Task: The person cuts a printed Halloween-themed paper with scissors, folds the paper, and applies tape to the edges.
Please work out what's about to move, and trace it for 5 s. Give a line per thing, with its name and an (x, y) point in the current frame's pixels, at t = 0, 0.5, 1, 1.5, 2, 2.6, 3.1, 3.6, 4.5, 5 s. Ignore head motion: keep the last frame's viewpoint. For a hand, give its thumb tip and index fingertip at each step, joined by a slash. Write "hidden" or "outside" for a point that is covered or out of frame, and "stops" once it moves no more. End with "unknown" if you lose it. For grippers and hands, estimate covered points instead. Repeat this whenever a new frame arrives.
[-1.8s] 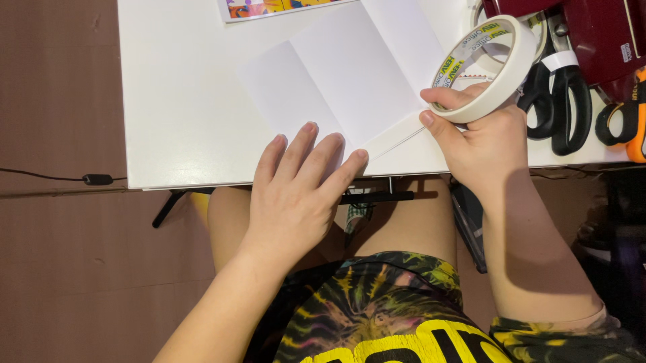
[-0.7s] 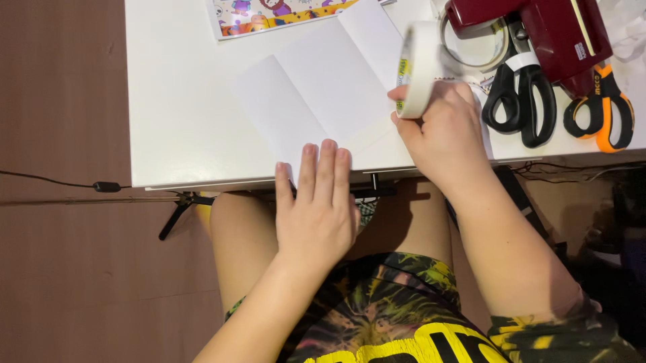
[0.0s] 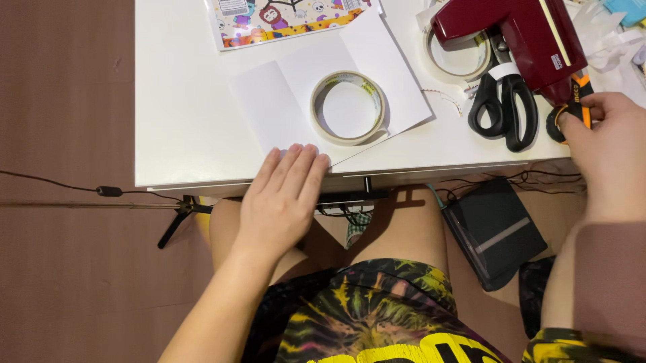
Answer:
folded Halloween printed paper: (328, 93) (322, 89) (322, 89) (322, 89) (322, 89) (322, 89) (322, 89) (322, 89) (375, 156) (387, 155)
wider white tape roll: (348, 107) (340, 107) (340, 102) (343, 104) (337, 104) (335, 106) (335, 106) (335, 106) (387, 106) (404, 115)
orange and black scissors: (575, 99) (618, 168) (438, 239) (425, 217) (453, 212) (525, 185) (601, 162) (563, 124) (540, 139) (540, 139)
left hand: (308, 179)/(324, 157) (339, 141)/(353, 122) (330, 134)/(345, 134) (334, 135)/(347, 134) (324, 139)/(341, 135) (373, 155)/(368, 133) (381, 156)/(386, 126) (312, 201)/(339, 171) (373, 201)/(352, 156) (358, 152)/(355, 159)
right hand: (567, 115)/(584, 99) (616, 176)/(601, 166) (462, 263)/(406, 235) (448, 229)/(397, 220) (475, 230)/(424, 213) (506, 221)/(507, 179) (584, 178)/(592, 178) (531, 132)/(539, 103) (407, 132)/(405, 118) (394, 141)/(392, 122)

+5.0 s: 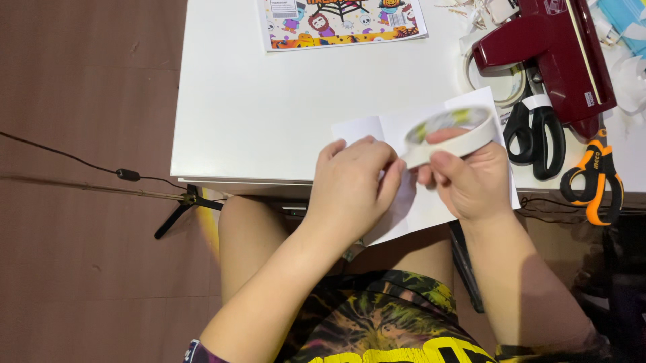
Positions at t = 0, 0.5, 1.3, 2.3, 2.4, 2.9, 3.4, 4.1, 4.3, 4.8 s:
folded Halloween printed paper: (424, 171) (427, 167) (396, 171) (397, 165) (397, 165) (404, 158) (403, 155) (408, 161) (414, 165) (413, 166)
wider white tape roll: (450, 134) (469, 87) (418, 87) (417, 87) (422, 85) (441, 60) (444, 57) (433, 57) (428, 58) (428, 60)
left hand: (399, 166)/(394, 172) (342, 178)/(370, 141) (378, 238)/(358, 184) (341, 148)/(351, 132) (340, 146)/(350, 132) (341, 143)/(350, 133) (341, 143)/(349, 133) (353, 168)/(355, 134) (383, 146)/(375, 121) (382, 159)/(388, 120)
right hand: (432, 158)/(431, 139) (433, 121)/(439, 111) (386, 132)/(390, 117) (386, 131)/(386, 122) (390, 123)/(389, 118) (408, 105)/(411, 94) (415, 102)/(417, 88) (409, 99)/(406, 88) stops

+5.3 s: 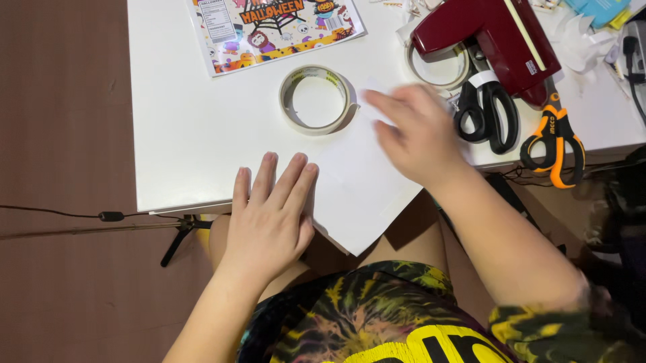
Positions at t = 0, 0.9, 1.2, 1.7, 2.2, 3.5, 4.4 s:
folded Halloween printed paper: (368, 166) (369, 175) (375, 170) (367, 161) (369, 163) (361, 153) (361, 162)
wider white tape roll: (316, 99) (316, 99) (316, 99) (316, 99) (315, 97) (306, 100) (302, 100)
orange and black scissors: (553, 131) (609, 167) (544, 193) (418, 181) (402, 179) (397, 144) (394, 149)
left hand: (303, 218)/(312, 166) (297, 178)/(303, 134) (335, 172)/(308, 160) (297, 148)/(290, 136) (346, 166)/(331, 121) (314, 136)/(315, 130) (309, 134)/(309, 134)
right hand: (388, 116)/(375, 95) (605, 170)/(603, 153) (584, 249)/(526, 164) (454, 190)/(396, 183) (437, 189)/(384, 185) (441, 166)/(396, 164) (441, 177)/(410, 182)

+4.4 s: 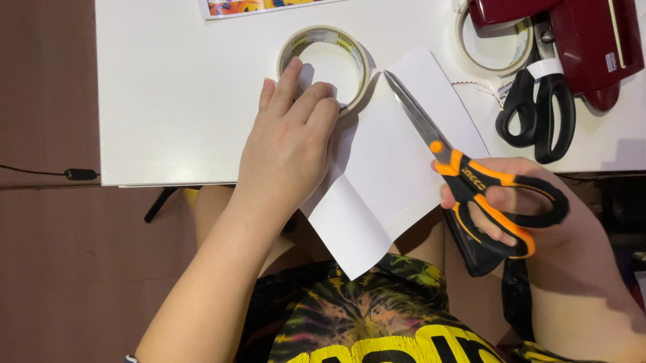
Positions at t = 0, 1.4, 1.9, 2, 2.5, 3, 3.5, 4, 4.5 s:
folded Halloween printed paper: (389, 161) (415, 183) (404, 162) (393, 154) (403, 146) (410, 145) (415, 166) (404, 162) (427, 219)
wider white tape roll: (323, 71) (298, 50) stops
orange and black scissors: (462, 173) hidden (644, 167) stops
narrower white tape roll: (494, 40) (494, 40) (494, 40) (494, 40) (494, 40) (494, 40) (489, 13) (548, 7) (530, 31)
maroon heat sealer: (580, 35) (580, 35) (580, 35) (580, 35) (580, 35) (580, 35) (580, 35) outside outside
left hand: (326, 116)/(327, 117) (401, 127)/(417, 89) (245, 176)/(250, 166) (295, 210)/(295, 187) (389, 184)/(374, 124) (381, 169)/(390, 130) (407, 217)/(414, 192) (365, 185)/(378, 173) (404, 263)/(414, 235)

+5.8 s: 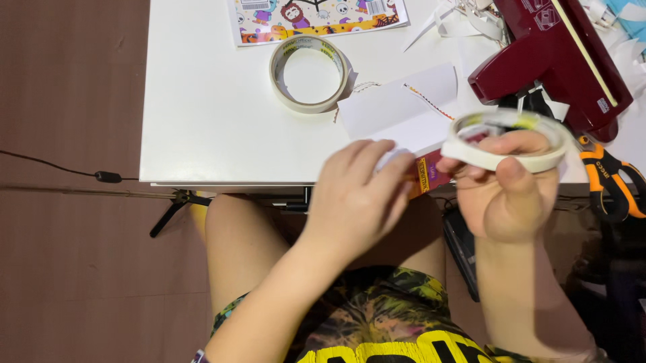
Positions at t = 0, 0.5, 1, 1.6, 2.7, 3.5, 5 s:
folded Halloween printed paper: (409, 136) (415, 136) (419, 156) (410, 158) (410, 158) (405, 158) (408, 173)
narrower white tape roll: (507, 139) (476, 160) (491, 164) (479, 164) (423, 107) (358, 106) (367, 71)
left hand: (408, 179)/(407, 155) (372, 161)/(365, 111) (424, 113)/(419, 69) (417, 59)/(447, 3) (339, 193)/(329, 157) (307, 212)/(317, 190) (308, 196)/(315, 178)
right hand: (501, 161)/(495, 145) (427, 188)/(419, 169) (443, 200)/(428, 178) (443, 204)/(425, 181) (377, 152)/(375, 147) (323, 159)/(330, 156) (340, 122)/(343, 113)

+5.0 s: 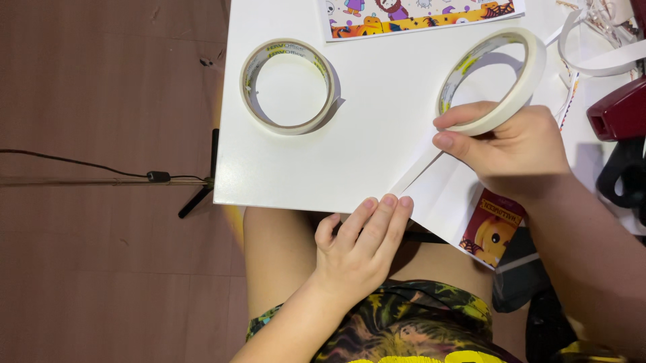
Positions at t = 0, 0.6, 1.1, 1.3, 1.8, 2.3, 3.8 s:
folded Halloween printed paper: (474, 187) (474, 190) (472, 190) (471, 188) (453, 185) (463, 178) (481, 177)
narrower white tape roll: (491, 83) (485, 78) (473, 80) (464, 82) (458, 81) (483, 71) (527, 30)
left hand: (397, 220)/(406, 200) (399, 220)/(406, 202) (398, 226)/(405, 201) (431, 230)/(411, 175) (410, 230)/(401, 181) (472, 167)/(473, 136) (455, 187)/(461, 146)
right hand: (437, 136)/(440, 125) (432, 131)/(435, 120) (426, 131)/(426, 121) (427, 133)/(424, 123) (429, 128)/(426, 121) (450, 126)/(435, 109) (461, 79)/(466, 59)

